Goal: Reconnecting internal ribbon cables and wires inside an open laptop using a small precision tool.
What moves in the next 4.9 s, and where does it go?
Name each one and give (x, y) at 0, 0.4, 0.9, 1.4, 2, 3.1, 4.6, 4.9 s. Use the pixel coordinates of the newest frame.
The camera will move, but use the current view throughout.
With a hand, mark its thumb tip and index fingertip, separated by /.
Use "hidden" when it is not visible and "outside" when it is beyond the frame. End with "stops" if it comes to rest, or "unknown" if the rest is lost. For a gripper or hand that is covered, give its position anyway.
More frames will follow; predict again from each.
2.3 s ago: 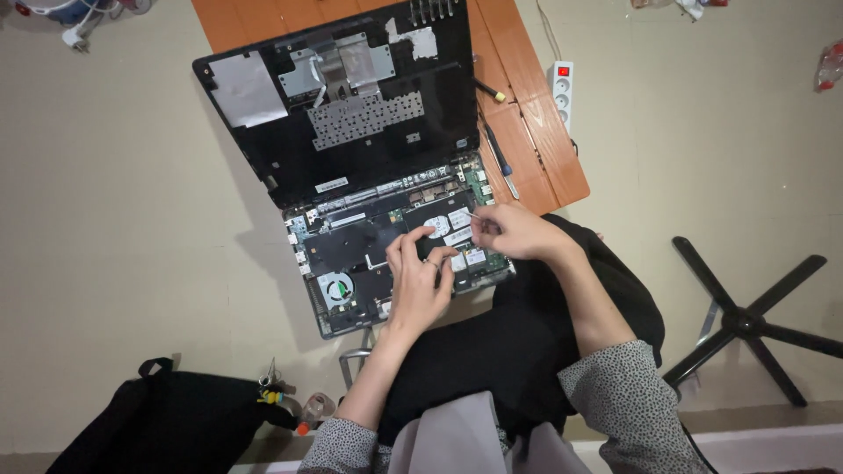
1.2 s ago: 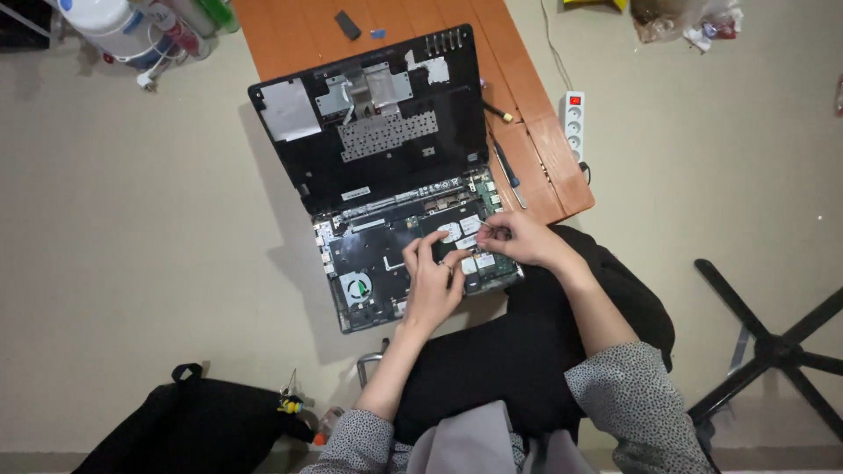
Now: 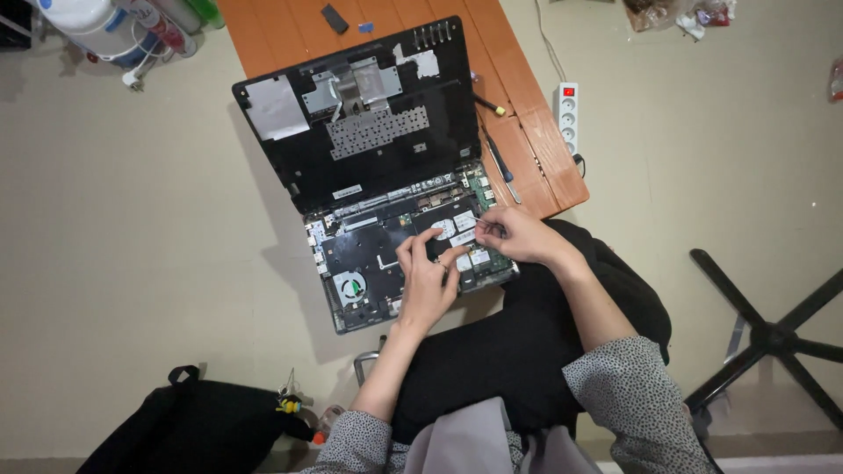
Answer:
small precision screwdriver with translucent purple handle: (486, 225) (486, 226) (486, 225) (485, 226) (495, 218) (482, 248) stops
right hand: (482, 243)/(485, 241) (483, 242)/(485, 242) (482, 243)/(484, 242) (481, 244)/(484, 243) (498, 214)/(487, 220) (485, 245)/(493, 261) (490, 243)/(495, 252) (488, 245)/(490, 255)

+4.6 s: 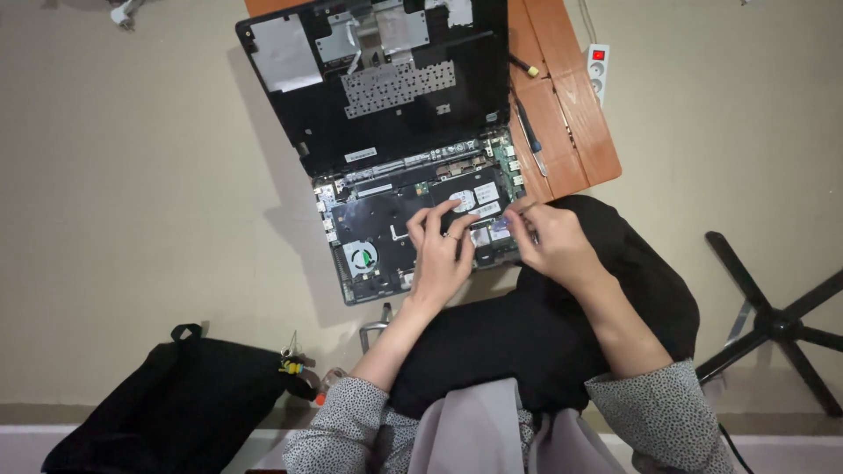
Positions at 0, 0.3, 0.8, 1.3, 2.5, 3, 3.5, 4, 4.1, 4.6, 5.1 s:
small precision screwdriver with translucent purple handle: (501, 219) (497, 219) (492, 223) (558, 218) (493, 219) (490, 222) (491, 217) (486, 218) (483, 222) (469, 219) (457, 220)
left hand: (465, 234)/(477, 219) (456, 235)/(473, 213) (454, 237)/(472, 215) (465, 233)/(477, 205) (466, 231)/(478, 213) (462, 235)/(475, 217) (461, 227)/(449, 190) (439, 226)/(429, 185) (435, 223)/(422, 186) (433, 222)/(429, 190) (430, 223)/(427, 195)
right hand: (509, 216)/(514, 225) (508, 218)/(509, 228) (500, 223)/(500, 222) (567, 174)/(560, 196) (510, 223)/(499, 206) (503, 222)/(497, 202) (505, 217)/(496, 196) (501, 209)/(482, 188) (500, 213)/(476, 203) (481, 213)/(475, 209) (480, 214)/(472, 208)

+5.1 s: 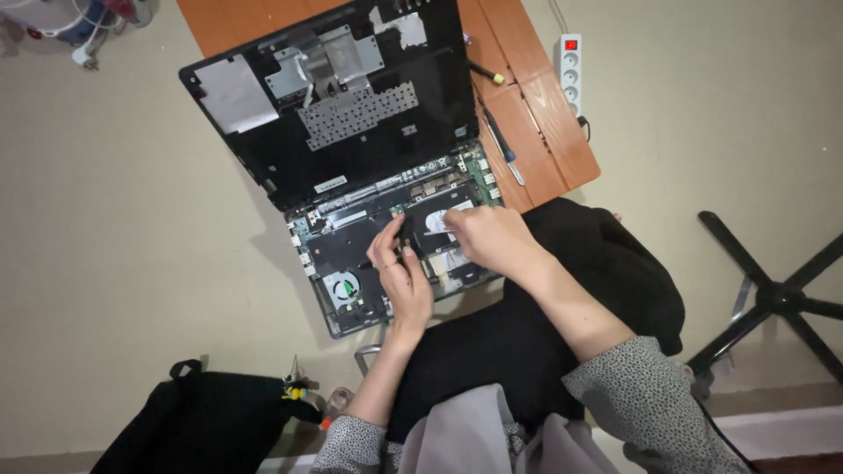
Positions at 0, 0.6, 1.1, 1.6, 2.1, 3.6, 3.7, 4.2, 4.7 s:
small precision screwdriver with translucent purple handle: (440, 233) (441, 233) (439, 234) (510, 173) (524, 145) (501, 174) stops
left hand: (407, 246)/(401, 218) (410, 247)/(402, 219) (422, 248)/(412, 221) (419, 247)/(414, 218) (420, 247)/(418, 221) (416, 262)/(413, 217) (416, 264)/(414, 217) (436, 252)/(443, 233) (442, 247)/(446, 227)
right hand: (460, 229)/(452, 223) (459, 233)/(455, 229) (457, 237)/(455, 231) (497, 182)/(493, 176) (527, 169)/(523, 138) (564, 167)/(563, 156) stops

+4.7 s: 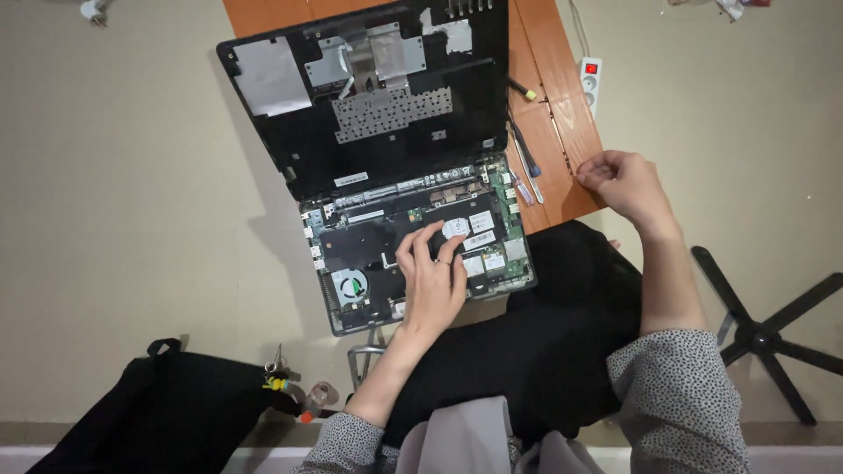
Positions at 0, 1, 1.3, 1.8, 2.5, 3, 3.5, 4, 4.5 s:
left hand: (459, 257)/(465, 237) (437, 265)/(453, 233) (437, 271)/(453, 235) (439, 274)/(455, 238) (442, 272)/(456, 236) (443, 273)/(456, 239) (436, 263)/(452, 234) (427, 260)/(447, 245) (427, 256)/(446, 241)
right hand: (583, 184)/(583, 176) (574, 185)/(578, 176) (581, 185)/(580, 180) (549, 189)/(551, 183) (467, 257)/(471, 251) (464, 258)/(471, 256) (460, 252)/(465, 251) stops

